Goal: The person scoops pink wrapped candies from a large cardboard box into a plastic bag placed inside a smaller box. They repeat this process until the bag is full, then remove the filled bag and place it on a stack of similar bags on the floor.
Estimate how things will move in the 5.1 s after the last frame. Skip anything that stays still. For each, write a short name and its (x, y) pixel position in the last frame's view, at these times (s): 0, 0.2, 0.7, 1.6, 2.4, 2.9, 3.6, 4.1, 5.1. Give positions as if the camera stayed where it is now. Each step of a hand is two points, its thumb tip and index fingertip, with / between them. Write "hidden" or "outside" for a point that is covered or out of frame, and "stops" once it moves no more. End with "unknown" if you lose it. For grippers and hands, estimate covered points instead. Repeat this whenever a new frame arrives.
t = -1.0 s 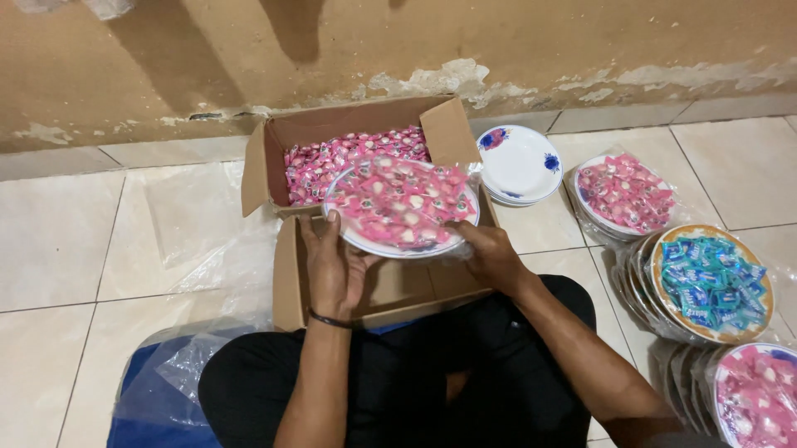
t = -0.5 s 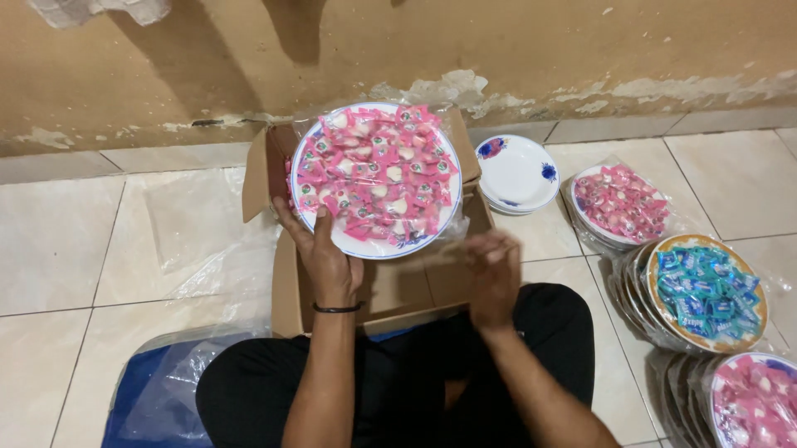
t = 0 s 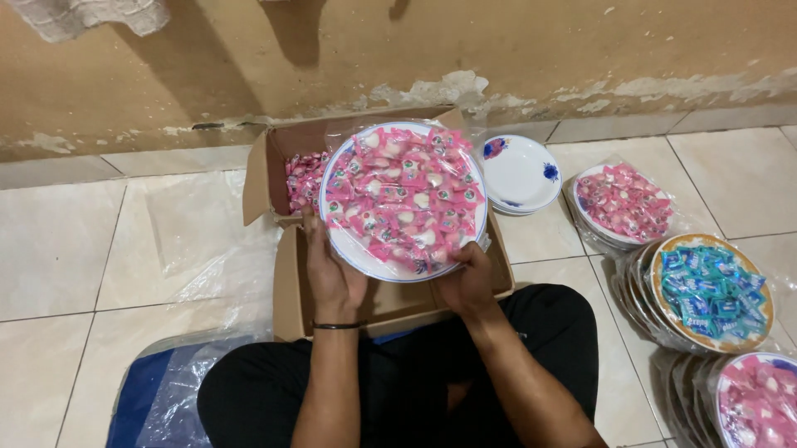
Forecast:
plastic-wrapped plate of pink candies: (403, 199) (416, 203) (453, 198) (627, 193) (637, 190) stops
left hand: (317, 220)/(302, 201) (336, 208)/(328, 192) (382, 209)/(373, 201) (572, 189)/(560, 159) (580, 193)/(571, 157) (465, 186)/(478, 157) (376, 279)/(374, 269) (369, 284)/(368, 272) (368, 284)/(367, 271)
right hand: (459, 251)/(439, 206) (460, 264)/(446, 228) (494, 261)/(483, 228) (611, 239)/(613, 227) (621, 232)/(615, 242) (555, 199)/(547, 198) (458, 246)/(458, 245) (450, 260)/(445, 255) (449, 258)/(447, 255)

